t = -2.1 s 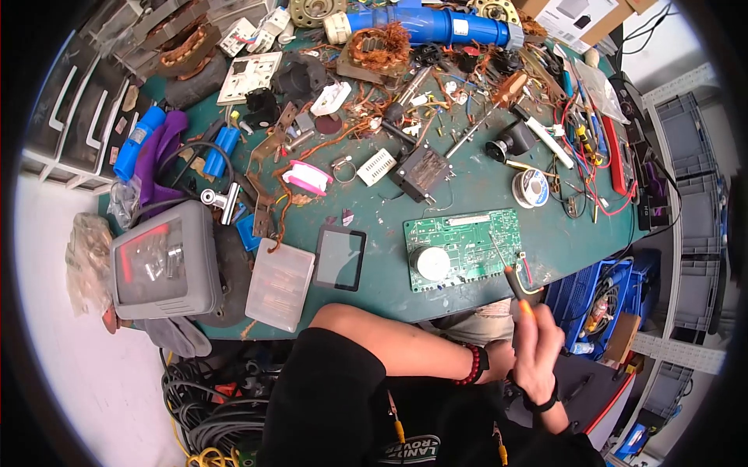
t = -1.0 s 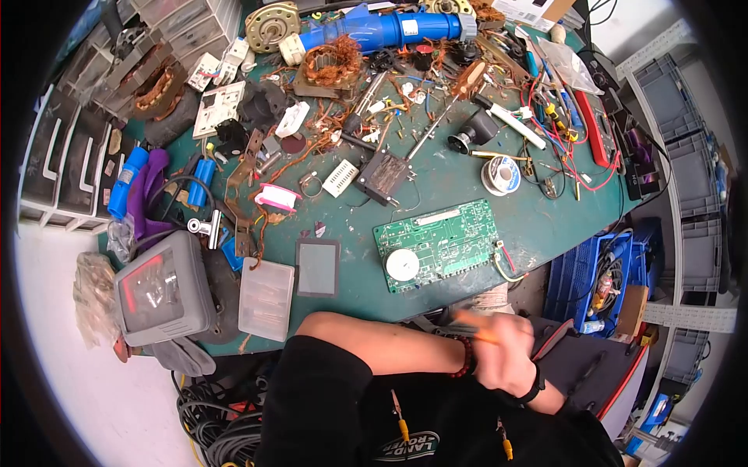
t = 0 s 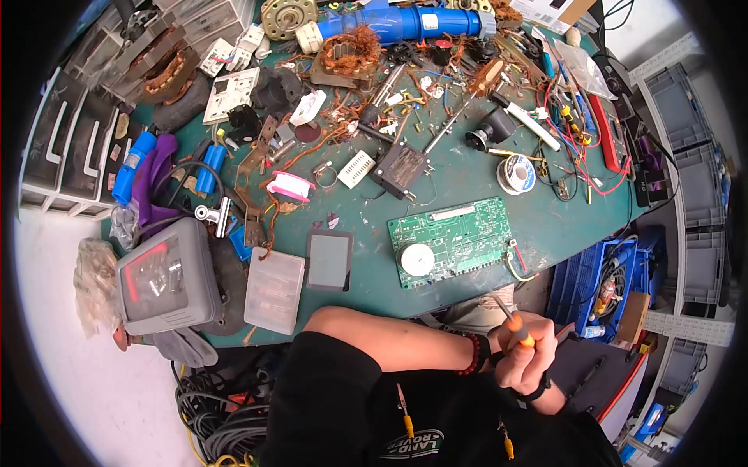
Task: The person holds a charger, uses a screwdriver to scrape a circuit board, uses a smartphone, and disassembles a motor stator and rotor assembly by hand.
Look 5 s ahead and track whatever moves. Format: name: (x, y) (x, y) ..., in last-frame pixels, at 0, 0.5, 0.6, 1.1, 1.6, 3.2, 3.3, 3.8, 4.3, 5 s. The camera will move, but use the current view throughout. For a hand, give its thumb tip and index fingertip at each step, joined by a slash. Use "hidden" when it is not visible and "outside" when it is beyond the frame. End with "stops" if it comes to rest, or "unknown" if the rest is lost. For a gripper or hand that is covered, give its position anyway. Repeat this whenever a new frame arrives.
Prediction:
orange and black screwdriver: (517, 326) (587, 308) (476, 252) (649, 272) (499, 266) (523, 260) (497, 263) (457, 330) (576, 297) (499, 248)
right hand: (519, 351)/(518, 336) (564, 342)/(543, 327) (504, 293)/(510, 284) (602, 299)/(580, 297) (524, 299)/(526, 300) (519, 301)/(525, 296) (524, 301)/(529, 304) (476, 340)/(493, 328) (526, 321)/(538, 297) (530, 295)/(528, 299)

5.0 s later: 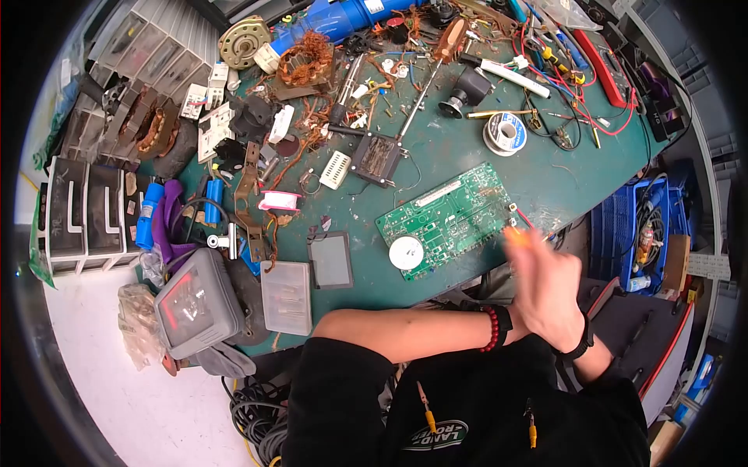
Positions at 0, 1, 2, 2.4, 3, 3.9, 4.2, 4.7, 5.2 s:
orange and black screwdriver: (498, 217) (499, 239) (540, 251) (451, 275) (470, 274) (471, 254) (450, 296) (521, 248) (578, 266)
left hand: (542, 319)/(536, 319) (541, 287)/(537, 291) (516, 288)/(508, 298) (526, 296)/(519, 302) (521, 308)/(517, 299) (481, 301)/(482, 307) (500, 306)/(497, 309) (533, 315)/(525, 314) (553, 326)/(548, 323)
right hand: (539, 263)/(540, 267) (520, 286)/(524, 284) (516, 273)/(522, 274) (481, 303)/(495, 294) (498, 306)/(509, 303) (505, 291)/(509, 292) (486, 318)/(501, 309) (525, 283)/(533, 283) (526, 303)/(540, 294)

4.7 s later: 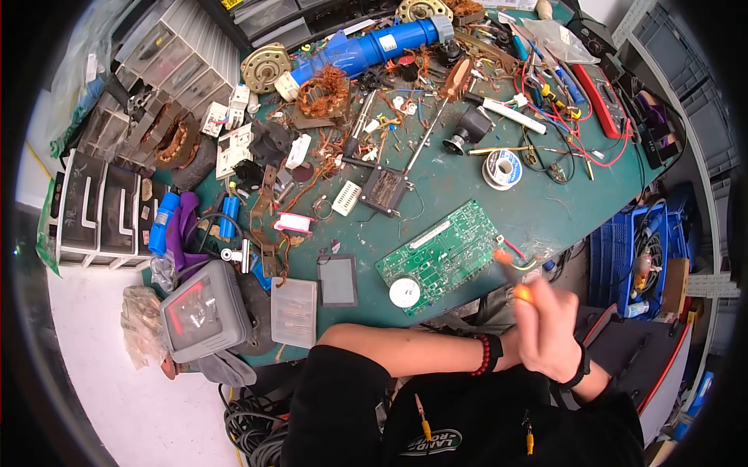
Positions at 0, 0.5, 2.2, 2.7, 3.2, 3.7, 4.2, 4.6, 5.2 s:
orange and black screwdriver: (511, 273) (563, 289) (475, 269) (476, 265) (499, 266) (487, 276) (485, 282) (507, 276) (562, 272)
left hand: (526, 338)/(518, 337) (544, 348)/(539, 345) (547, 352)/(543, 349) (530, 360)/(526, 358) (518, 377)/(514, 375) (506, 367)/(502, 367) (497, 368)/(493, 369) (493, 373)/(489, 375) (511, 364)/(507, 364)
right hand: (514, 304)/(522, 305) (513, 321)/(527, 314) (503, 302)/(520, 307) (506, 298)/(517, 298) (502, 295)/(514, 304) (495, 296)/(506, 300) (496, 295)/(510, 301) (516, 298)/(525, 288) (624, 299)/(604, 275)

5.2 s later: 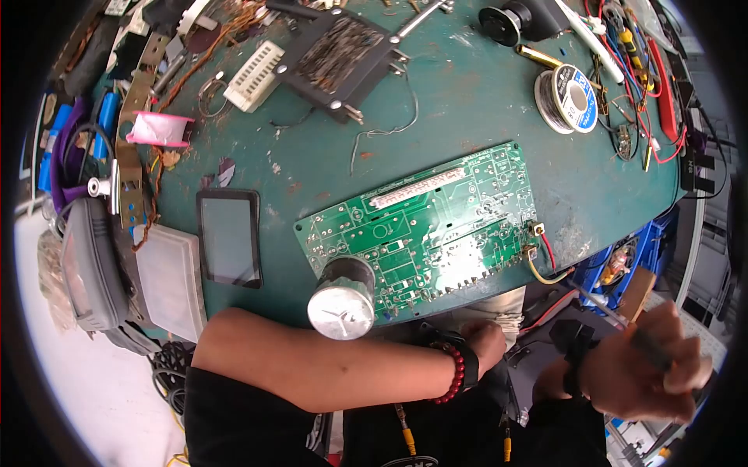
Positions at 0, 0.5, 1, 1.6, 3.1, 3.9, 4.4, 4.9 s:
orange and black screwdriver: (646, 344) (586, 282) (595, 288) (608, 344) (471, 186) stops
right hand: (680, 408)/(679, 364) (643, 327)/(598, 283) (644, 335)/(610, 284) (630, 369)/(607, 305) (668, 393)/(707, 233) (677, 367)/(697, 243) (683, 365)/(693, 253) (693, 353)/(689, 239)

